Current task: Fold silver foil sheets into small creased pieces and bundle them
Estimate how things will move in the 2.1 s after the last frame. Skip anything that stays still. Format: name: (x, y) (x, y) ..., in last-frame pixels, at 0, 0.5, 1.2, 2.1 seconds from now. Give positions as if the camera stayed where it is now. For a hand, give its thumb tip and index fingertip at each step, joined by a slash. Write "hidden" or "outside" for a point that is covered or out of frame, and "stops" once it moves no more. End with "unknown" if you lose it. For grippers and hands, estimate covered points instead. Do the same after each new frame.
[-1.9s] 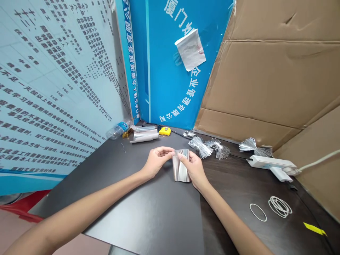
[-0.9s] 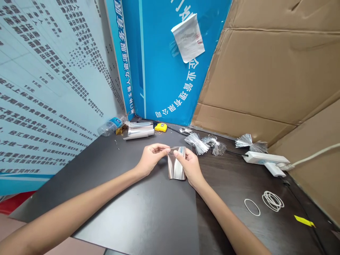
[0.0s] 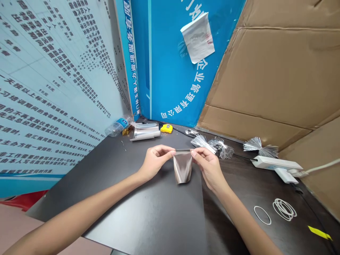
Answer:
silver foil sheet: (183, 166) (183, 171) (180, 168) (183, 174)
left hand: (176, 153)/(175, 152) (177, 155)/(171, 157) (174, 153)/(170, 154) (167, 163)/(174, 168)
right hand: (192, 152)/(192, 153) (190, 153)/(193, 157) (188, 155)/(188, 157) (187, 164)/(186, 161)

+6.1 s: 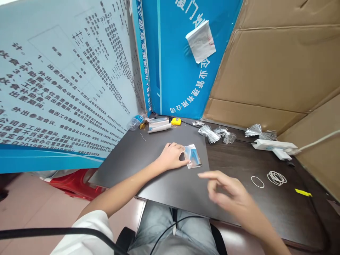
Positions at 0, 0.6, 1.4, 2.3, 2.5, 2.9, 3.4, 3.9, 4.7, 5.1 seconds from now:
right hand: (204, 187)/(201, 178) (197, 178)/(196, 168) (197, 178)/(195, 168) (197, 177)/(195, 168) (197, 177)/(195, 168) (196, 178)/(194, 168) (192, 180)/(188, 170) (192, 180)/(188, 169) (192, 180)/(188, 170) (198, 170)/(194, 163)

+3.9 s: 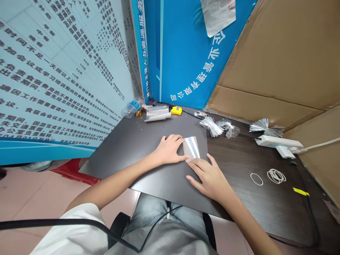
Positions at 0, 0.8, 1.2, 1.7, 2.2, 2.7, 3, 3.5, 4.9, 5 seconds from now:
left hand: (189, 157)/(185, 141) (188, 154)/(186, 145) (188, 154)/(186, 145) (187, 152)/(184, 144) (188, 153)/(186, 141) (189, 158)/(187, 141) (190, 159)/(187, 142) (190, 159)/(186, 143) (202, 157)/(187, 146) (203, 157)/(187, 146)
right hand: (189, 175)/(186, 163) (190, 175)/(186, 164) (196, 166)/(193, 157) (190, 147)/(182, 142) (191, 150)/(184, 140) (191, 153)/(185, 140) (193, 150)/(187, 140) (202, 170)/(199, 165) (210, 168)/(202, 155) (211, 166)/(203, 154)

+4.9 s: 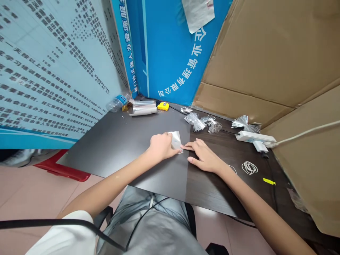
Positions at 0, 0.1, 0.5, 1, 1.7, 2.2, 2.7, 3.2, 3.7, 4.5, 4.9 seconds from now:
silver foil sheet: (176, 142) (176, 141) (175, 141) (174, 141) (174, 141) (173, 137) (173, 138) (177, 137) (181, 131) (175, 128) (177, 128)
left hand: (182, 150)/(169, 140) (183, 151)/(170, 140) (185, 150)/(171, 140) (183, 148)/(171, 138) (184, 150)/(171, 138) (181, 149)/(172, 128) (179, 150)/(168, 126) (177, 133)/(174, 130) (177, 123)/(176, 123) (171, 120)/(170, 122) (174, 124)/(173, 126)
right hand: (187, 160)/(183, 148) (188, 158)/(183, 147) (188, 151)/(182, 143) (181, 144)/(179, 136) (178, 134)/(176, 128) (177, 134)/(175, 133) (170, 136)/(174, 140) (179, 129)/(182, 128) (193, 121)/(188, 121) (178, 127)/(171, 125) (175, 136)/(175, 124)

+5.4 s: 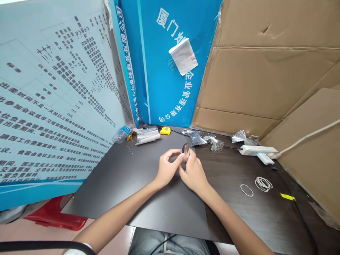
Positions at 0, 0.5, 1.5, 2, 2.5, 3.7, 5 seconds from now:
silver foil sheet: (185, 154) (184, 153) (184, 155) (181, 146) (191, 152) (185, 160) (185, 162)
left hand: (184, 155)/(183, 153) (181, 151)/(180, 152) (182, 152)/(182, 150) (177, 149)/(175, 144) (184, 156)/(186, 156) stops
right hand: (179, 163)/(185, 147) (189, 156)/(182, 148) (189, 152)/(190, 146) (197, 151)/(194, 143) (192, 151)/(191, 149) (187, 157)/(188, 151) (191, 153)/(191, 152)

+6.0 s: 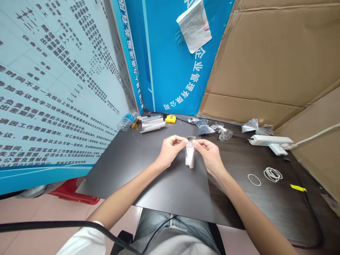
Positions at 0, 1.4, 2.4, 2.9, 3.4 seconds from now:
silver foil sheet: (190, 153) (191, 139) (186, 142) (187, 146) (188, 149)
left hand: (189, 142)/(186, 142) (189, 143)/(187, 142) (186, 139)/(183, 134) (188, 142)/(185, 137) (188, 142)/(186, 143)

